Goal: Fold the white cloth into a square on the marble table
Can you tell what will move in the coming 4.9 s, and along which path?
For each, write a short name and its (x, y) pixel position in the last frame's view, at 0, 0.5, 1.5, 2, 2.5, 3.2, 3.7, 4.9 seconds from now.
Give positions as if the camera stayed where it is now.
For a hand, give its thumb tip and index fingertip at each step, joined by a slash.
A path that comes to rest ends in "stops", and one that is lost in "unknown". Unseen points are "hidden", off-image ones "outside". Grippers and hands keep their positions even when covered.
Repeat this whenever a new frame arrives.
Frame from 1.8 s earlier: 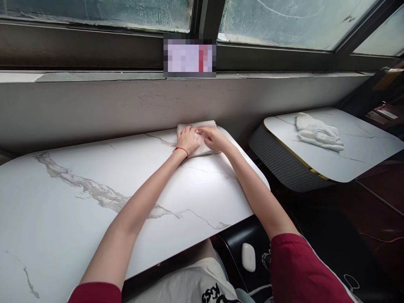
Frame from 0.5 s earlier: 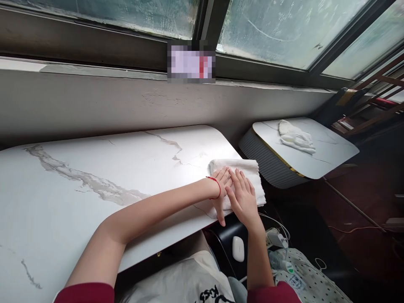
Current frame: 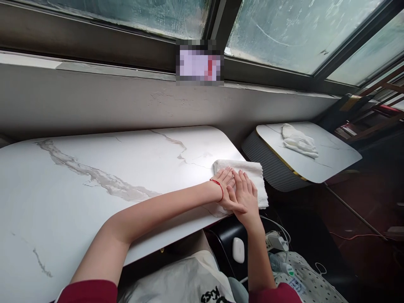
folded white cloth: (241, 183) (213, 164) (181, 140) (168, 171) (177, 211) (134, 163) (114, 147) (104, 203)
left hand: (247, 213)/(237, 176) (225, 182)/(213, 157) (182, 155)/(174, 138) (169, 209)/(163, 172) (181, 265)/(175, 212) (135, 171)/(129, 160) (104, 152)/(103, 142) (71, 224)/(80, 200)
right hand: (229, 187)/(233, 170) (204, 169)/(207, 153) (166, 150)/(170, 133) (149, 194)/(157, 164) (171, 224)/(166, 197) (137, 166)/(126, 157) (109, 151)/(104, 141) (84, 229)/(79, 202)

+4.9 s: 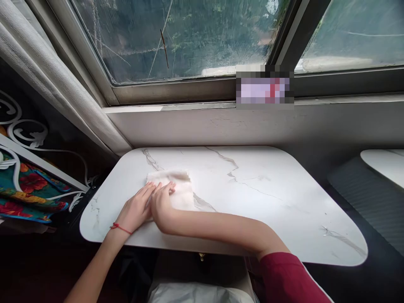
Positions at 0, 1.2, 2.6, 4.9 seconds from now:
folded white cloth: (169, 193) (117, 218) (161, 201) (235, 213)
left hand: (153, 199)/(158, 186) (120, 219)/(114, 206) (164, 203)/(167, 185) (240, 206)/(246, 193)
right hand: (157, 206)/(157, 188) (131, 225)/(130, 216) (166, 218)/(161, 206) (217, 211)/(209, 198)

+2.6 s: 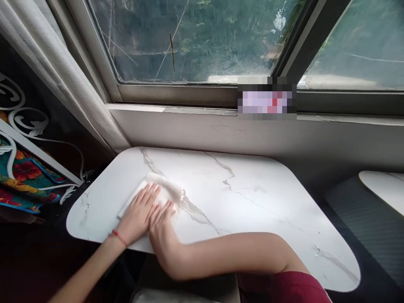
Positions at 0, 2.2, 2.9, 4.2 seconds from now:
folded white cloth: (152, 202) (226, 222) (246, 182) (275, 178)
left hand: (155, 205)/(160, 187) (232, 215)/(239, 203) (256, 179)/(255, 172) (277, 185)/(284, 176)
right hand: (155, 220)/(152, 208) (207, 218)/(201, 204) (235, 176)/(227, 172) (265, 171)/(257, 168)

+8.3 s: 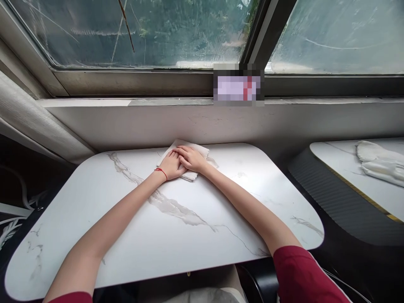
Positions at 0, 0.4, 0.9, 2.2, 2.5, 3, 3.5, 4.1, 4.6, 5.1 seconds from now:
folded white cloth: (185, 160) (179, 181) (166, 240) (146, 166) (136, 167) (95, 216) (63, 275) (77, 217) (128, 166) (150, 178)
left hand: (186, 166)/(185, 156) (175, 188)/(179, 179) (159, 252)/(167, 221) (144, 169)/(143, 159) (135, 172)/(134, 164) (107, 216)/(109, 202) outside/(82, 280) (83, 221)/(77, 205) (128, 168)/(126, 158) (150, 184)/(146, 168)
right hand: (180, 157)/(174, 151) (166, 180)/(167, 175) (148, 259)/(147, 220) (137, 162)/(129, 160) (126, 163)/(118, 162) (92, 211)/(82, 205) (47, 293)/(34, 280) (84, 226)/(73, 209) (129, 171)/(124, 163) (154, 188)/(146, 180)

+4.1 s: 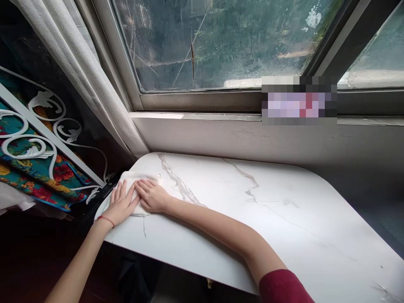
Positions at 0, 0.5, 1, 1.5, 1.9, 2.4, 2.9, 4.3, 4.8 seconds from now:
folded white cloth: (134, 193) (172, 164) (188, 178) (174, 226) (174, 242) (191, 189) (208, 171) (233, 244) (237, 214)
left hand: (137, 197)/(134, 185) (171, 165)/(171, 157) (187, 183)/(186, 169) (167, 202)/(164, 200) (163, 215)/(163, 214) (185, 177)/(188, 177) (198, 173)/(200, 161) (218, 258)/(240, 217) (228, 216)/(236, 188)
right hand: (138, 200)/(134, 186) (173, 168)/(170, 161) (190, 187)/(185, 179) (175, 223)/(176, 214) (165, 261)/(153, 238) (186, 189)/(182, 183) (203, 169)/(197, 164) (206, 258)/(214, 251) (221, 211)/(223, 211)

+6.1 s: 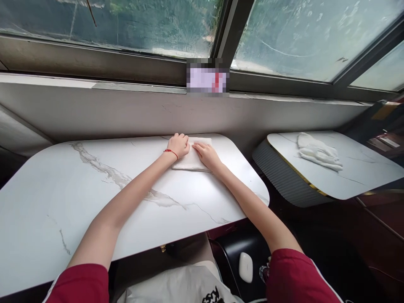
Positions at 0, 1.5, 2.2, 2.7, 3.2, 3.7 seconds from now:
folded white cloth: (192, 154) (221, 153) (216, 140) (216, 141) (228, 151) (243, 183)
left hand: (186, 144)/(187, 144) (219, 148)/(220, 147) (213, 137)/(214, 137) (214, 140)/(214, 138) (225, 152)/(224, 147) (240, 182)/(238, 173)
right hand: (197, 149)/(191, 148) (221, 154)/(219, 146) (216, 140)/(213, 134) (217, 142)/(214, 135) (227, 154)/(225, 146) (243, 190)/(240, 174)

